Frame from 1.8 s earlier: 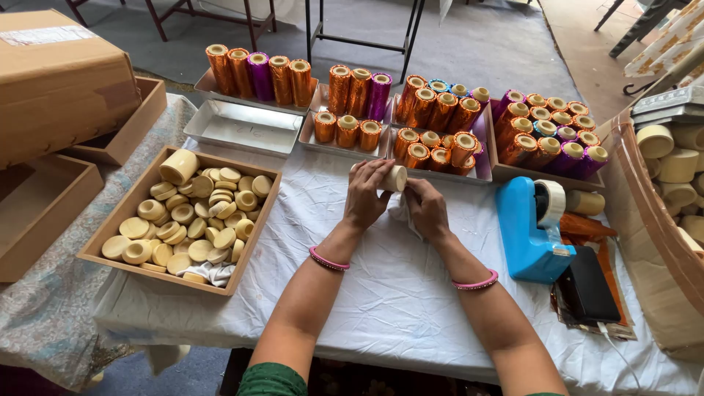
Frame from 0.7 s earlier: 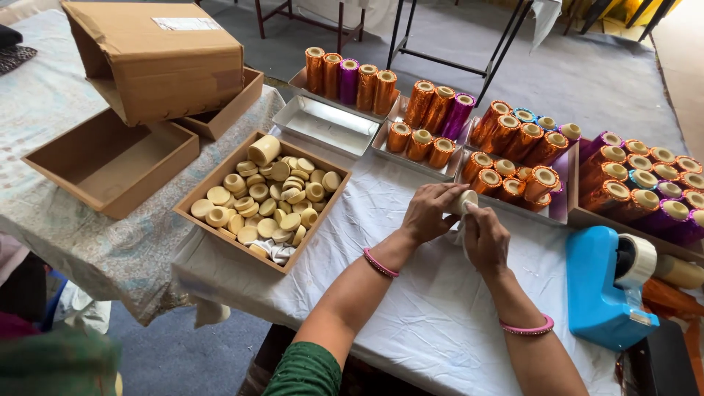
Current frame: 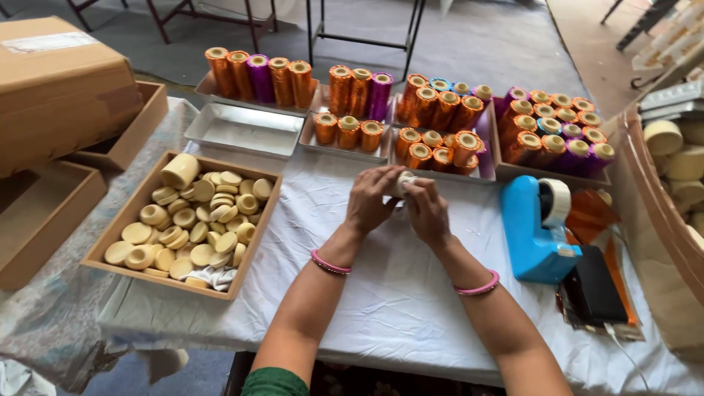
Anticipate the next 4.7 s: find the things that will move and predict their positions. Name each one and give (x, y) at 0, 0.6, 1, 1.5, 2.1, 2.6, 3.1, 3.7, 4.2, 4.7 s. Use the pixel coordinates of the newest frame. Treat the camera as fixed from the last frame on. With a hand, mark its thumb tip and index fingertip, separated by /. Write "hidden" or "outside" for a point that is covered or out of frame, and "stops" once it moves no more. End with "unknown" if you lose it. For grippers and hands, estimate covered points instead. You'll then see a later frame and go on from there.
cream wooden cylinder: (399, 185) (370, 172) (385, 176) (389, 174) (388, 175) (389, 188) (392, 189) (388, 184) (393, 185) (396, 184)
white wiping cloth: (407, 185) (396, 199) (401, 202) (409, 210) (416, 197) (402, 209) (424, 189) (409, 196) (412, 177) (417, 195)
left hand: (399, 196)/(401, 165) (353, 160)/(350, 152) (379, 165)/(370, 160) (390, 172)/(369, 157) (376, 160)/(364, 161) (381, 167)/(379, 169) (375, 163)/(379, 168) (364, 158)/(371, 167) (378, 162)/(381, 172) (378, 163)/(380, 173)
right hand: (408, 190)/(410, 183) (393, 204)/(399, 195) (405, 193)/(402, 183) (417, 184)/(414, 178) (428, 178)/(428, 168) (387, 203)/(401, 173) (443, 174)/(438, 173) (407, 193)/(408, 174) (416, 193)/(412, 177) (417, 186)/(416, 171)

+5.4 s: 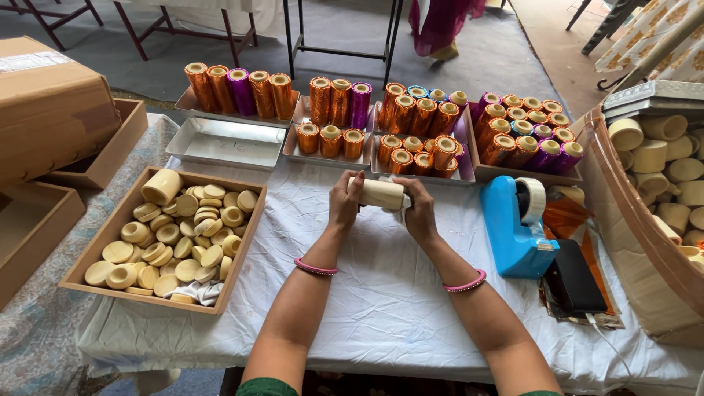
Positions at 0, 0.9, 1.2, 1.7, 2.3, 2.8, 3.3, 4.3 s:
cream wooden cylinder: (378, 194) (372, 183) (365, 186) (365, 190) (394, 187) (372, 183) (384, 188) (379, 194)
white wiping cloth: (401, 204) (403, 201) (391, 210) (390, 196) (417, 197) (398, 200) (407, 190) (384, 199)
left hand: (361, 172)/(364, 180) (358, 170)/(350, 170) (344, 167)/(343, 174) (343, 169)/(350, 180) (395, 202)/(385, 175) (387, 190)/(368, 166) (391, 201)/(376, 176) (381, 197)/(381, 177)
right hand: (397, 195)/(396, 180) (407, 186)/(404, 183) (402, 201)/(393, 187) (389, 197)/(391, 185) (416, 184)/(415, 172) (405, 189)/(401, 180) (408, 185)/(410, 168) (388, 201)/(386, 186)

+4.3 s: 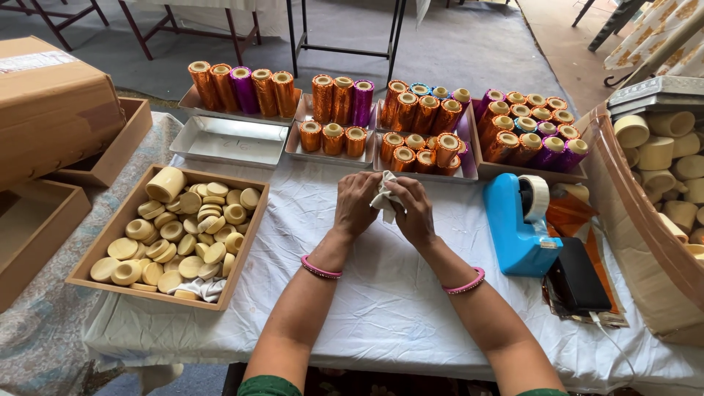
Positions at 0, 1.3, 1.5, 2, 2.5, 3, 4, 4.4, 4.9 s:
white wiping cloth: (385, 197) (379, 199) (392, 195) (394, 197) (390, 200) (388, 197) (383, 206) (378, 209) (379, 194)
right hand: (389, 199)/(387, 183) (389, 202)/(385, 188) (391, 195)/(396, 179) (400, 193)/(401, 175) (393, 195)/(392, 183) (394, 198)/(394, 181) (387, 203)/(386, 188) (385, 207)/(384, 193) (388, 197)/(387, 173)

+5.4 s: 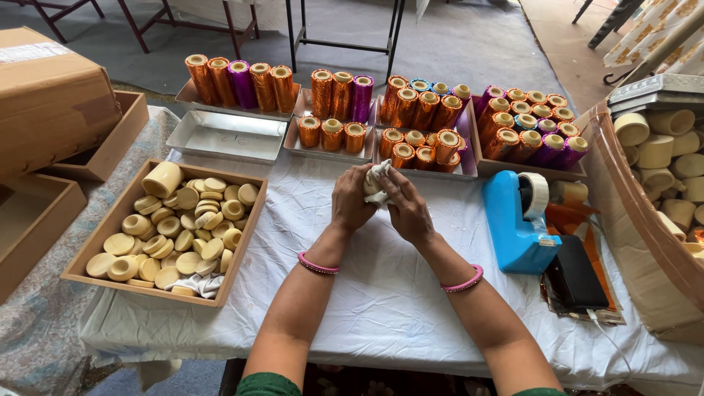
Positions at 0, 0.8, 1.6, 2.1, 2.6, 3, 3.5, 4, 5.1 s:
cream wooden cylinder: (372, 185) (352, 174) (373, 179) (361, 178) (370, 184) (370, 189) (364, 181) (370, 187) (370, 192)
white wiping cloth: (378, 183) (362, 200) (367, 197) (358, 200) (371, 194) (378, 186) (377, 186) (373, 179) (380, 184)
left hand: (383, 192)/(373, 165) (343, 163)/(343, 148) (357, 168)/(365, 158) (348, 165)/(356, 157) (357, 166)/(366, 158) (360, 167)/(372, 161) (374, 181)/(355, 155) (373, 177)/(365, 155) (366, 172)/(373, 158)
right hand: (386, 200)/(379, 176) (371, 216)/(360, 197) (375, 212)/(369, 201) (375, 212)/(363, 205) (377, 202)/(375, 189) (387, 198)/(379, 182) (387, 194)/(384, 186) (377, 203)/(377, 177) (385, 194)/(380, 183)

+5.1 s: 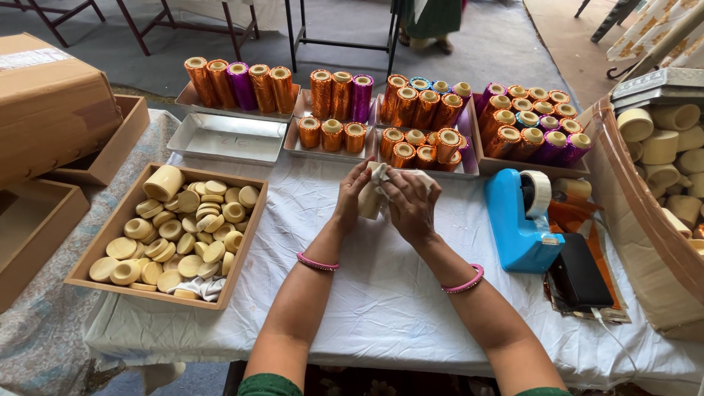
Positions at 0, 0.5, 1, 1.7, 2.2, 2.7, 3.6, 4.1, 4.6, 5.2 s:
cream wooden cylinder: (372, 190) (369, 185) (369, 182) (365, 182) (366, 179) (407, 193) (420, 192) (371, 177) (376, 179) (378, 189)
white wiping cloth: (382, 183) (376, 187) (376, 195) (377, 191) (376, 194) (373, 196) (367, 198) (393, 188) (379, 192) (387, 182)
left hand: (367, 170)/(375, 156) (348, 162)/(368, 153) (356, 166)/(363, 157) (351, 164)/(361, 155) (354, 165)/(358, 154) (405, 203)/(418, 188) (424, 209)/(430, 183) (371, 167)/(361, 154) (372, 169)/(371, 169) (372, 170)/(381, 168)
right hand: (387, 193)/(382, 181) (378, 203)/(377, 198) (371, 209)/(363, 204) (371, 203)/(363, 194) (372, 208)/(360, 203) (374, 207)/(373, 191) (362, 213)/(366, 199) (378, 213)/(376, 209) (378, 202)/(374, 195) (396, 189)/(385, 177)

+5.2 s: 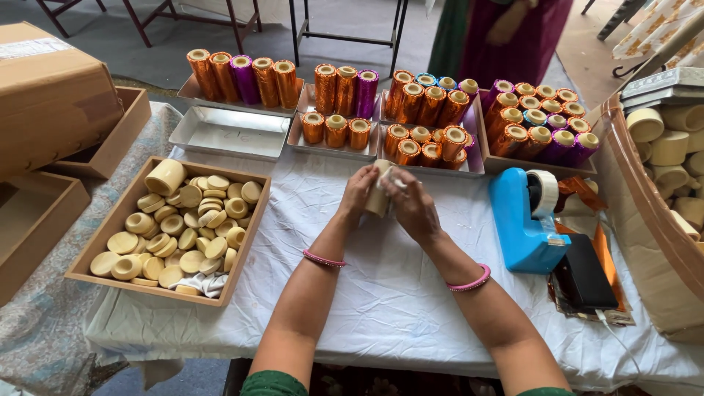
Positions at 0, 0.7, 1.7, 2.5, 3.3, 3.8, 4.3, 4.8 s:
cream wooden cylinder: (380, 188) (377, 187) (369, 183) stops
white wiping cloth: (389, 180) (392, 174) (378, 183) (385, 182) (379, 182) (382, 179) (376, 192) (378, 189)
left hand: (374, 168)/(383, 167) (372, 168)/(374, 158) (358, 164)/(368, 159) (368, 166)/(368, 156) (358, 164)/(367, 158) (364, 164)/(367, 157) (357, 161)/(365, 156) (357, 163)/(366, 157)
right hand: (398, 187)/(388, 175) (401, 188)/(389, 170) (379, 199)/(368, 189) (390, 190)/(382, 173) (385, 193)/(377, 175) (388, 194)/(376, 178) (374, 207)/(363, 200) (387, 195)/(374, 184)

